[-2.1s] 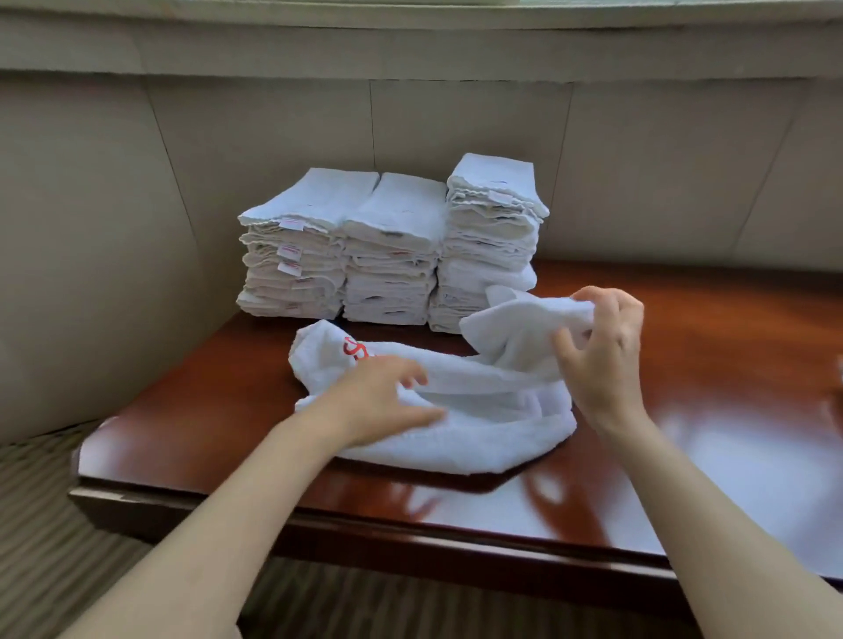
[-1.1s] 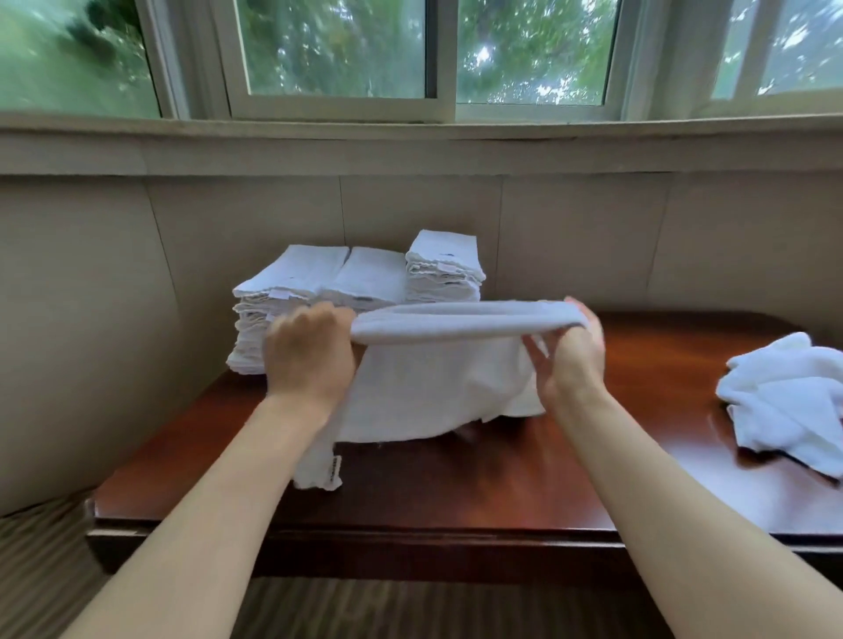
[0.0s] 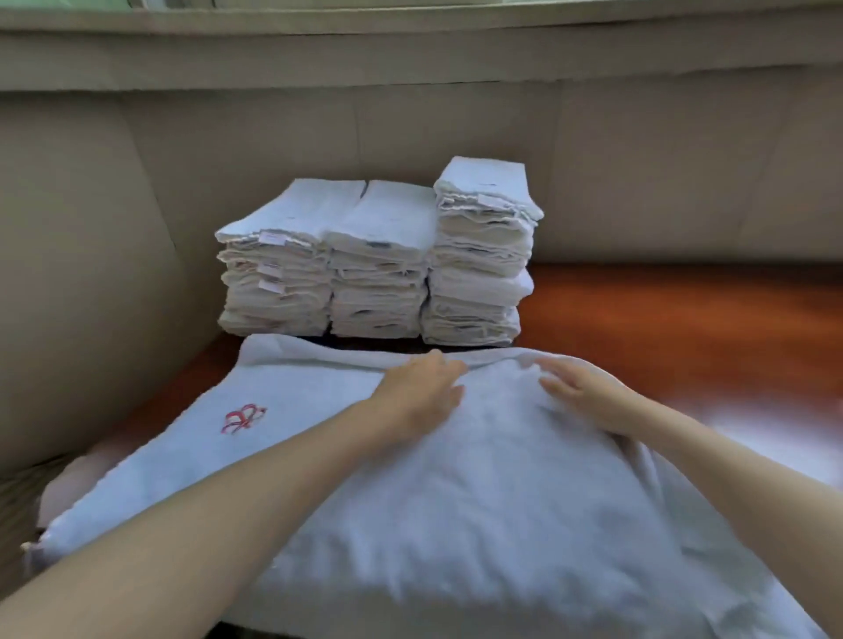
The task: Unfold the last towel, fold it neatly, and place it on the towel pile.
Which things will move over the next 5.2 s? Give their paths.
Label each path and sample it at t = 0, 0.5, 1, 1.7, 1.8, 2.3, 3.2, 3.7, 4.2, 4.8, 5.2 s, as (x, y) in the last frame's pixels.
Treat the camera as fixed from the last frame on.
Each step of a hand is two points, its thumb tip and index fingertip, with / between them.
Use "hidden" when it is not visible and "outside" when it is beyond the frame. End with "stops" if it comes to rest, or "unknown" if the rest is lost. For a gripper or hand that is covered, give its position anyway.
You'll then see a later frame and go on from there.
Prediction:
white towel with red flower logo: (441, 481) (481, 499) (553, 483) (448, 473) (431, 473) (416, 460) (435, 452) (469, 421) (492, 443) (506, 461) (545, 464)
left hand: (446, 389)/(446, 379) (535, 403)/(553, 384) (564, 385)/(546, 354) (365, 375)/(339, 363) (327, 371)/(305, 364) (243, 379)/(257, 351) (232, 357)/(227, 370) (239, 287)/(238, 292) (199, 395)/(186, 379) (591, 413)/(567, 369) (608, 390)/(608, 358)
right hand: (531, 379)/(521, 364) (686, 473)/(677, 454) (697, 339)/(675, 318) (434, 412)/(436, 385) (413, 419)/(413, 392) (426, 363)/(425, 339) (510, 368)/(515, 361) (538, 297)/(543, 290) (545, 424)/(537, 397) (694, 410)/(732, 385) (783, 372)/(774, 353)

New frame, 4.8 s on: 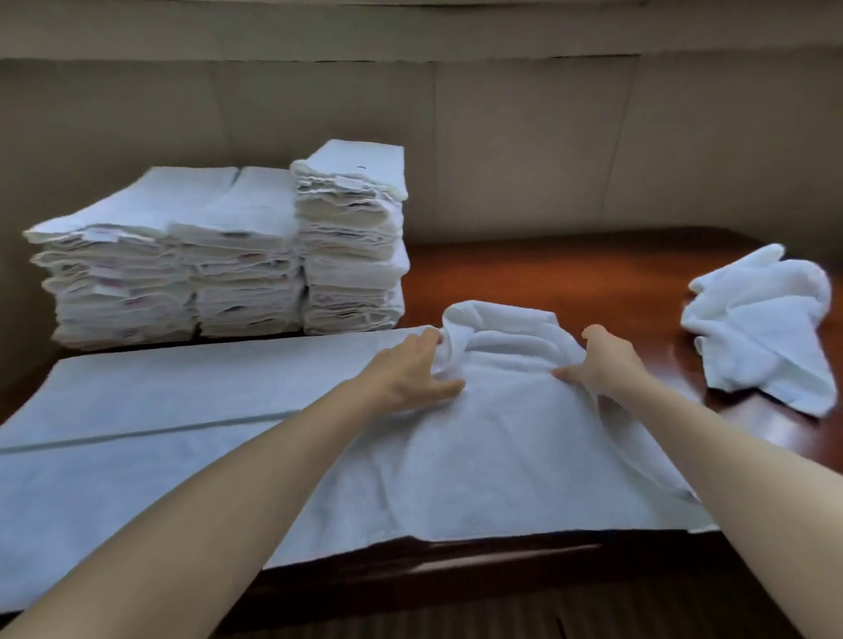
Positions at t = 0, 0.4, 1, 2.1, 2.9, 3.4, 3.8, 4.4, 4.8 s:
white towel with red flower logo: (389, 441) (427, 438) (417, 446) (415, 427) (430, 415) (385, 434) (378, 444) (349, 449) (356, 433)
left hand: (459, 383)/(440, 344) (475, 359)/(478, 329) (494, 386)/(508, 360) (446, 341)/(462, 351) (472, 343)/(479, 332) (349, 392)/(350, 358) (176, 434)/(211, 416) (190, 413)/(186, 384) (333, 360)/(336, 339)
right hand: (551, 368)/(581, 341) (616, 324)/(611, 309) (544, 289)/(548, 289) (609, 302)/(637, 317) (605, 331)/(612, 315) (377, 400)/(367, 381) (354, 384)/(347, 393) (315, 403)/(323, 378) (384, 384)/(382, 362)

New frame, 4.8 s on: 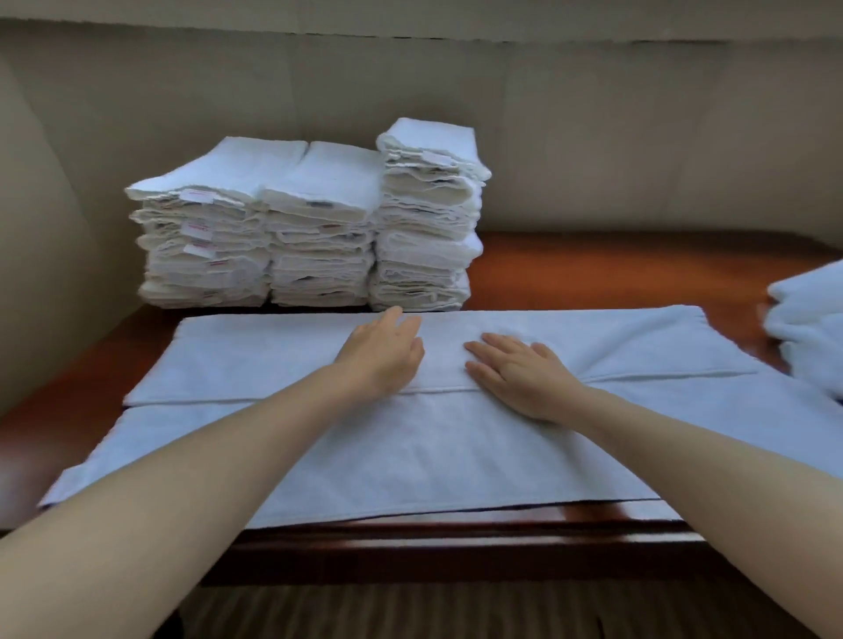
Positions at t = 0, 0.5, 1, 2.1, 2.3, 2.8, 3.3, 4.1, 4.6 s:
white towel with red flower logo: (428, 408) (486, 409) (484, 411) (454, 402) (451, 404) (435, 394) (424, 356) (437, 367) (451, 368)
left hand: (411, 334)/(411, 315) (548, 345)/(539, 329) (559, 356)/(550, 332) (289, 511)/(265, 490) (278, 503)/(268, 478) (143, 431)/(156, 452) (153, 329)/(163, 329) (475, 331)/(476, 341) (488, 320)/(468, 333)
right hand: (461, 362)/(455, 342) (719, 353)/(742, 354) (822, 366)/(811, 362) (316, 508)/(315, 485) (338, 471)/(305, 453) (435, 414)/(435, 421) (467, 313)/(460, 314) (681, 356)/(663, 358) (713, 301)/(696, 297)

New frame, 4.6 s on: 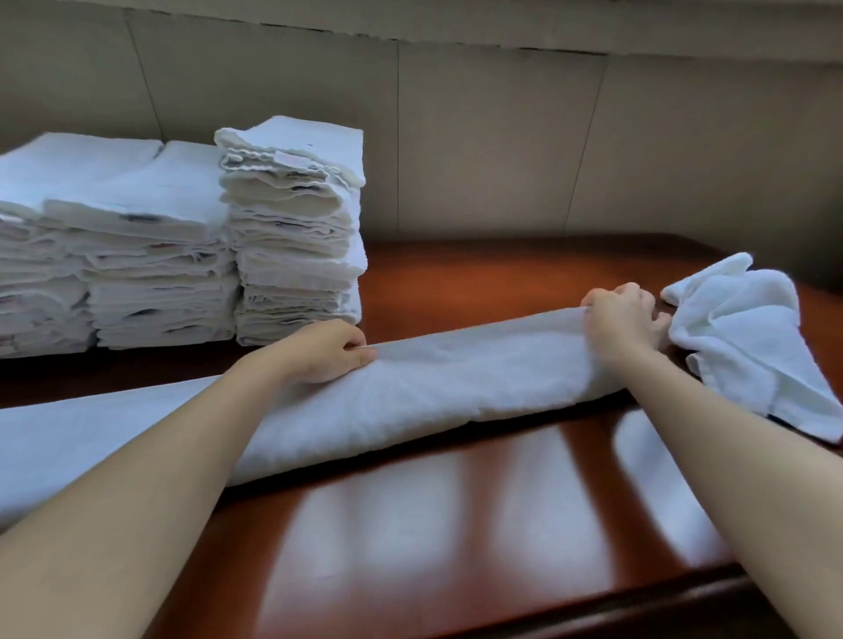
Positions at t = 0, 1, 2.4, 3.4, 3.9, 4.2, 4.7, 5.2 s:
white towel with red flower logo: (336, 408) (317, 409) (306, 415) (506, 362) (479, 368) (445, 356) (160, 196) outside
left hand: (375, 348)/(353, 366) (255, 311)/(278, 289) outside (368, 403)/(382, 378) (368, 369)/(366, 364) (344, 231)/(323, 209) unknown
right hand: (605, 312)/(590, 307) (337, 379)/(331, 390) outside (624, 336)/(626, 324) (609, 340)/(631, 330) (510, 308)/(519, 320) outside unknown

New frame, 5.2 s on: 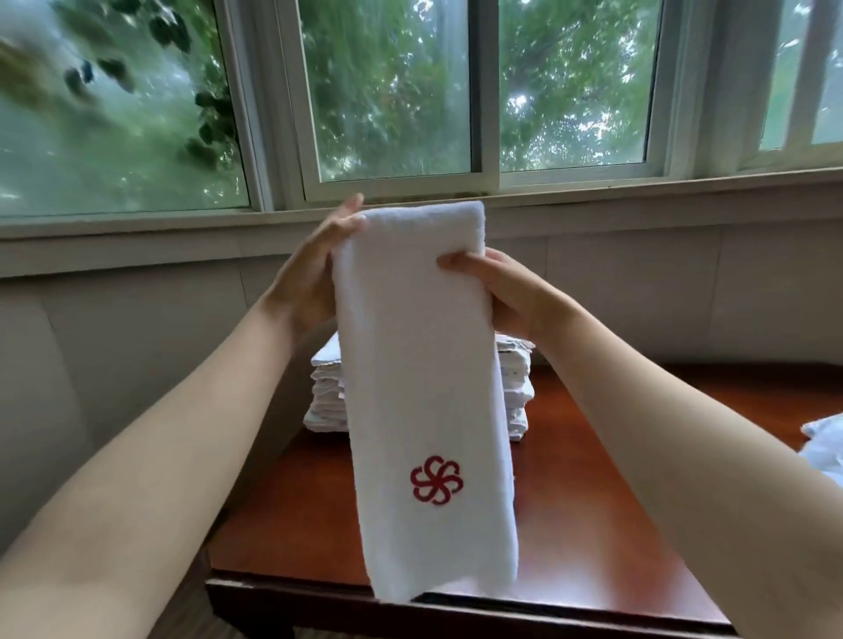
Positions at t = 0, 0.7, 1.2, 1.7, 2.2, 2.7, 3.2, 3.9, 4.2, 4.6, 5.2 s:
white towel with red flower logo: (424, 395) (389, 321) (357, 317) (360, 330) stops
white towel: (826, 444) (826, 444) (826, 444) (826, 444) (826, 444) (826, 444) outside (680, 472) (540, 468) (454, 471) (459, 516)
left hand: (376, 221)/(388, 211) (371, 367)/(384, 364) (342, 321)/(352, 330) (354, 338)/(322, 320) (380, 352)/(381, 356) (658, 502)/(659, 477) (765, 517)/(748, 496) (587, 481)/(590, 485) (453, 471)/(452, 477) (419, 492)/(399, 467) (412, 525)/(405, 526)
right hand: (444, 269)/(431, 267) (398, 233)/(398, 230) (371, 259)/(399, 251) (372, 330)/(374, 328) (406, 351)/(393, 354) (747, 506)/(733, 485) outside (580, 506)/(590, 513) (479, 497)/(479, 483) (506, 473)/(511, 463) (508, 504)/(525, 509)

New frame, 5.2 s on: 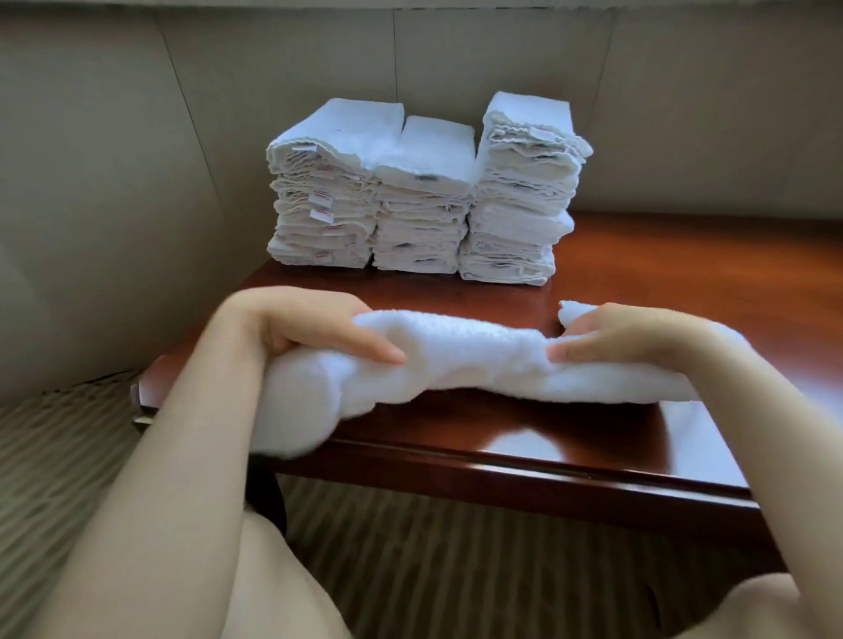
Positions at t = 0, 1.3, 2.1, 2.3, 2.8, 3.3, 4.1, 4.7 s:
white towel: (481, 356) (501, 312) (608, 212) (562, 307) (504, 340) (494, 346) (532, 351) (514, 360)
left hand: (411, 365)/(399, 367) (353, 305)/(364, 299) (152, 76)/(171, 51) (224, 141)/(224, 113) (469, 318)/(444, 292) (619, 364)/(613, 322) (622, 373)/(617, 341) (272, 336)/(266, 313)
right hand: (540, 349)/(557, 357) (686, 313)/(683, 305) outside (834, 181)/outside (619, 314)/(628, 298) (770, 340)/(788, 345) (649, 329)/(642, 320) (383, 329)/(382, 306)

